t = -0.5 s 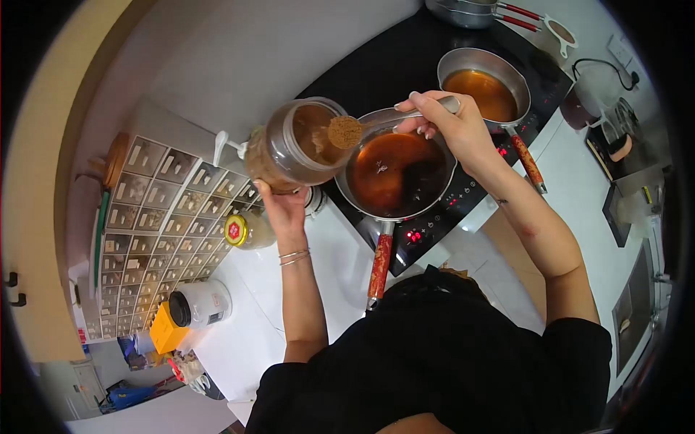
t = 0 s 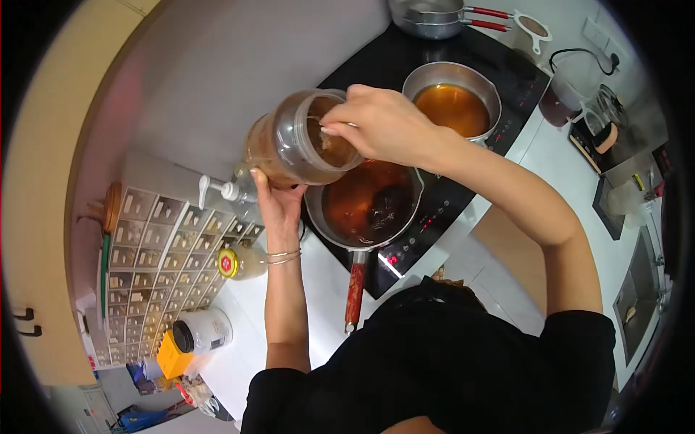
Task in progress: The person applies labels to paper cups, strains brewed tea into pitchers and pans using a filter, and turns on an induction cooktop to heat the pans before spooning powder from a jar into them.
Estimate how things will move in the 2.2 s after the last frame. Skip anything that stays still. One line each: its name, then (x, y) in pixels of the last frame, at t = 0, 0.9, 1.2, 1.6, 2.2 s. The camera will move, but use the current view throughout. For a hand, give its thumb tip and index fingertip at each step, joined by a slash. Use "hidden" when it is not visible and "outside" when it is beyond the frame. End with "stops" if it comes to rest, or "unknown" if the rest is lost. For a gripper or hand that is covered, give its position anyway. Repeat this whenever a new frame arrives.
clear jar of brown powder: (299, 141) (380, 77) (365, 74) (392, 72) (385, 74)
metal spoon: (325, 128) (449, 54) (479, 95) (467, 77) (448, 53)
left hand: (252, 169)/(267, 151) (334, 85)/(346, 85) (321, 83)/(330, 84) (353, 74)/(363, 77) (342, 81)/(354, 82)
right hand: (336, 133)/(334, 124) (468, 40)/(456, 52) (497, 93)/(489, 88) (422, 62)/(418, 68) (461, 40)/(451, 52)

